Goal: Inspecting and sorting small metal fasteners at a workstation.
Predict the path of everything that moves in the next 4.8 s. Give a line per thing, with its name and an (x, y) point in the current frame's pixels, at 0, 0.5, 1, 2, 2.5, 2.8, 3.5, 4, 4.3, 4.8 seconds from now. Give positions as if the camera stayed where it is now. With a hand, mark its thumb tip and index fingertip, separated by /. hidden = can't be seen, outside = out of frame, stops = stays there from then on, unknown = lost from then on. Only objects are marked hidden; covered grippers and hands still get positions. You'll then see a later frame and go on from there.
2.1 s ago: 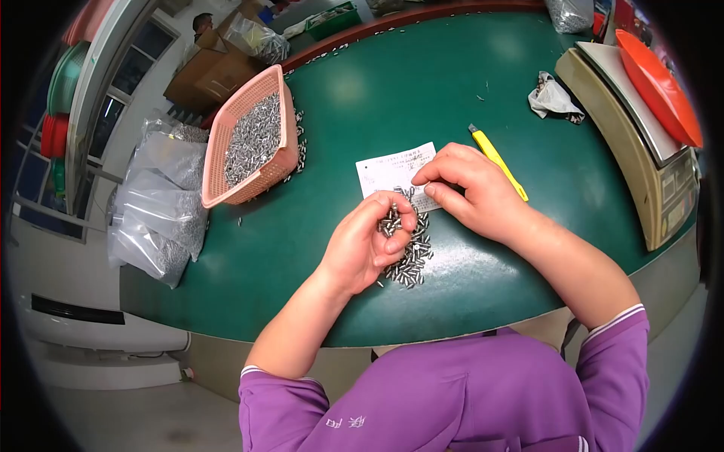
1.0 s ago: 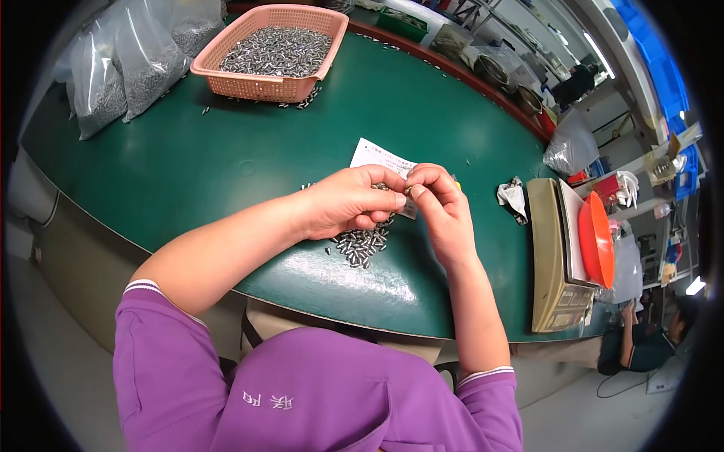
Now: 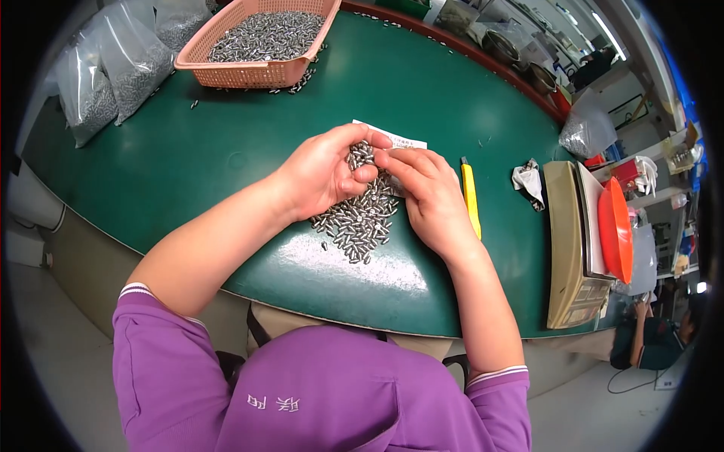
handful of small metal fasteners: (360, 155) (358, 156) (364, 171) (371, 185) (368, 176) (374, 175) (374, 191) (368, 186) (376, 179) (373, 196)
small silver fastener: hidden hidden (397, 187) (391, 171) hidden hidden hidden hidden hidden hidden
small silver fastener: hidden hidden hidden hidden (395, 213) (405, 189) (397, 178) hidden hidden hidden
small silver fastener: hidden hidden hidden hidden hidden hidden hidden (394, 202) (405, 187) (400, 179)
left hand: (366, 127)/(384, 144) (362, 127)/(382, 144) (377, 143)/(388, 154) (388, 161)/(400, 178) (382, 154)/(393, 164) (397, 185)/(400, 180) (393, 169)/(403, 185) (390, 163)/(393, 170) (403, 188)/(403, 186) (397, 173)/(405, 185)
right hand: (406, 183)/(387, 162) (412, 189)/(405, 179) (405, 190)/(410, 186) (427, 179)/(425, 171) (410, 218)/(410, 210) (411, 194)/(413, 186) (416, 187)/(417, 179) (405, 205)/(409, 198) (407, 193)/(411, 186) (418, 181)/(420, 173)

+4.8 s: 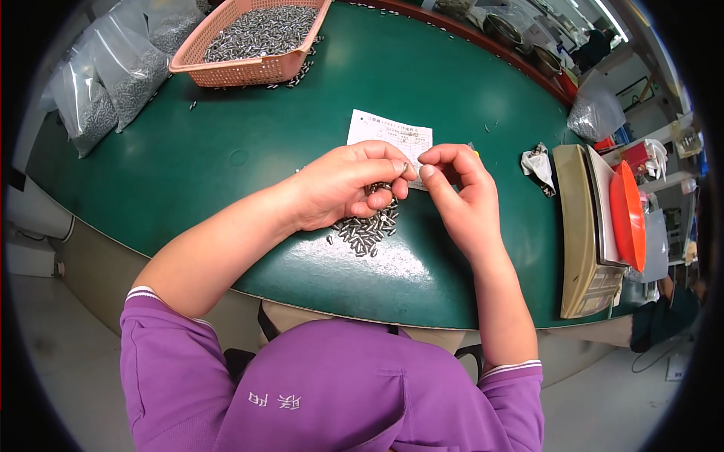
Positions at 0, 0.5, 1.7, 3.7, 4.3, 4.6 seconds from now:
handful of small metal fasteners: (378, 186) (373, 173) (373, 170) hidden (371, 173) (371, 170)
left hand: (401, 161)/(410, 174) (390, 145)/(398, 159) (385, 146)/(399, 162) unknown
right hand: (424, 169)/(426, 161) (408, 195)/(409, 186) (419, 200)/(422, 193) (487, 170)/(476, 152) (458, 161)/(457, 136) (414, 183)/(412, 171)

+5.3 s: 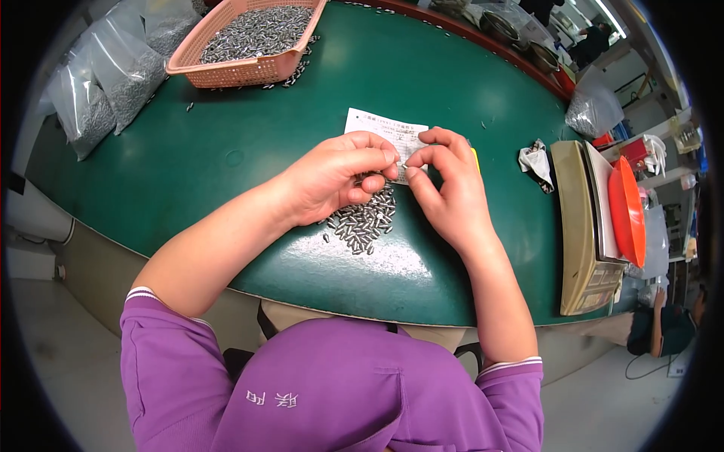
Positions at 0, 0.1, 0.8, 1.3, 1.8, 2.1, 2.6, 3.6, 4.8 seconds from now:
left hand: (392, 152)/(394, 156) (395, 158)/(395, 159) (394, 157)/(402, 164) (378, 137)/(388, 153) (374, 145)/(387, 154) (376, 144)/(387, 154) (381, 146)/(390, 155) (382, 146)/(391, 155) (397, 161)/(407, 167)
right hand: (413, 174)/(416, 167) (414, 171)/(418, 165) (414, 169)/(419, 156) (408, 183)/(407, 169) (411, 176)/(413, 169) (409, 178)/(411, 169) (413, 174)/(414, 166) (409, 175)/(412, 163) (419, 163)/(422, 151)

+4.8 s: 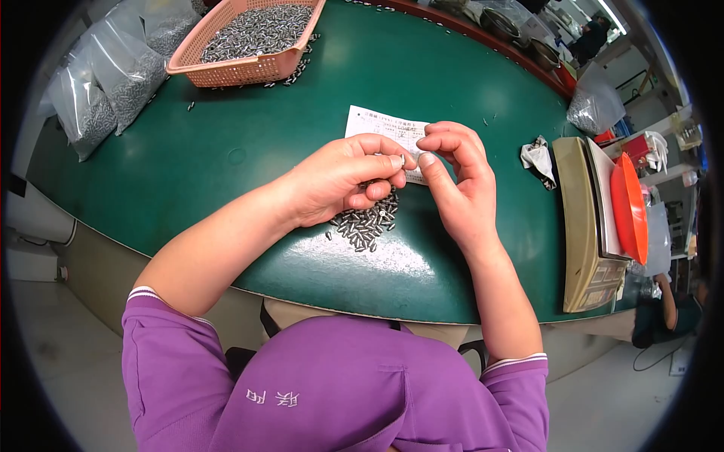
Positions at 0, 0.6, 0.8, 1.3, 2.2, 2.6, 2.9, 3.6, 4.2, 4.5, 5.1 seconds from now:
handful of small metal fasteners: (370, 182) (369, 162) (368, 164) (374, 161) (369, 161) (369, 175) (376, 158) (367, 159) (373, 152) (375, 158) (371, 166)
small silver fastener: hidden hidden (394, 176) (407, 165) hidden hidden hidden hidden hidden hidden hidden
small silver fastener: hidden hidden hidden hidden hidden hidden hidden hidden (408, 159) (406, 162) (388, 150)
left hand: (399, 158)/(408, 164) (383, 138)/(395, 145) (385, 140)/(391, 147) (404, 166)/(406, 162) (382, 136)/(395, 149) (396, 148)/(397, 155) (404, 163)/(406, 167) (379, 134)/(395, 151) (399, 157)/(399, 154) (403, 167)/(405, 161) (384, 143)/(402, 155)
right hand: (420, 160)/(424, 148) (405, 178)/(403, 169) (405, 179)/(406, 171) (410, 168)/(412, 159) (405, 175)/(402, 165) (411, 164)/(417, 156) (410, 166)/(411, 154) (409, 173)/(404, 158) (412, 163)/(416, 155) (408, 165)/(411, 156) (410, 167)/(403, 149)

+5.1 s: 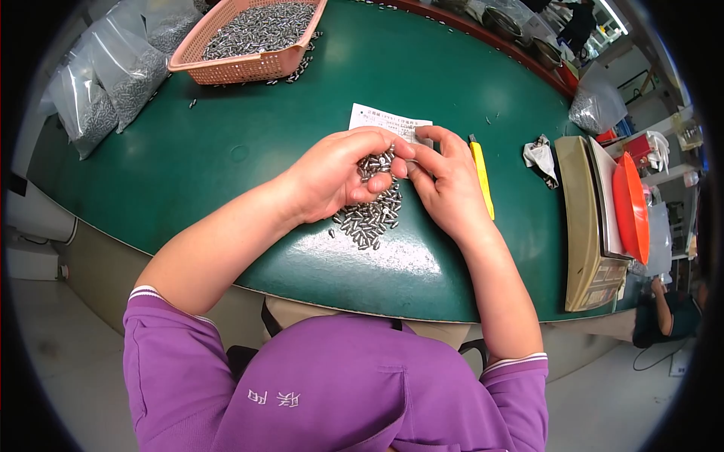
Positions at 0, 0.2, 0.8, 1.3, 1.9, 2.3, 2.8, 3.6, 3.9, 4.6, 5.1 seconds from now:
small silver fastener: hidden hidden (411, 161) (399, 153) hidden hidden hidden hidden hidden hidden hidden
left hand: (387, 141)/(405, 153) (387, 132)/(399, 145) (408, 163)/(407, 161) (394, 146)/(405, 159) (397, 141)/(400, 150) (400, 152)/(404, 161) (381, 128)/(397, 154) (407, 177)/(404, 170) (401, 163)/(401, 165) (377, 133)/(392, 153) (393, 153)/(393, 155)
right hand: (414, 165)/(406, 147) (413, 168)/(412, 158) (416, 159)/(410, 148) (413, 168)/(408, 156) (415, 162)/(422, 153) (419, 161)/(425, 150) (427, 159)/(428, 147) (422, 170)/(423, 162) (422, 164)/(419, 157) (406, 185)/(404, 177) (415, 168)/(422, 161)

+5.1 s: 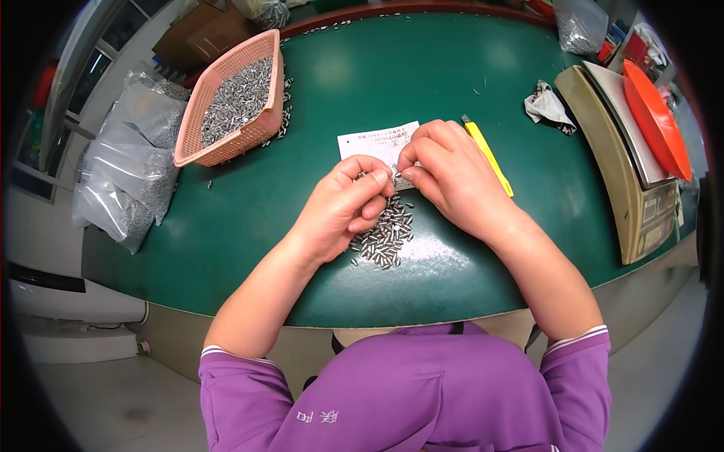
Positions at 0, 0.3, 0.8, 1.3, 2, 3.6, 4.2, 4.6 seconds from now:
handful of small metal fasteners: (363, 184) (368, 183) (367, 194) (373, 185) (365, 185) (373, 204) (371, 196) (367, 196)
small silver fastener: (398, 174) (395, 182) (377, 174) hidden hidden hidden hidden hidden
left hand: (380, 171)/(385, 172) (389, 180)/(390, 177) (370, 169)/(385, 178) (391, 185)/(395, 174) (357, 160)/(385, 168) (384, 174)/(391, 181) (374, 169)/(390, 182) (372, 164)/(384, 173)
right hand: (411, 176)/(414, 166) (407, 177)/(408, 166) (414, 196)/(410, 186) (405, 176)/(399, 171) (415, 166)/(402, 156) (402, 175)/(402, 168) (411, 186)/(404, 176) (409, 174)/(413, 167)

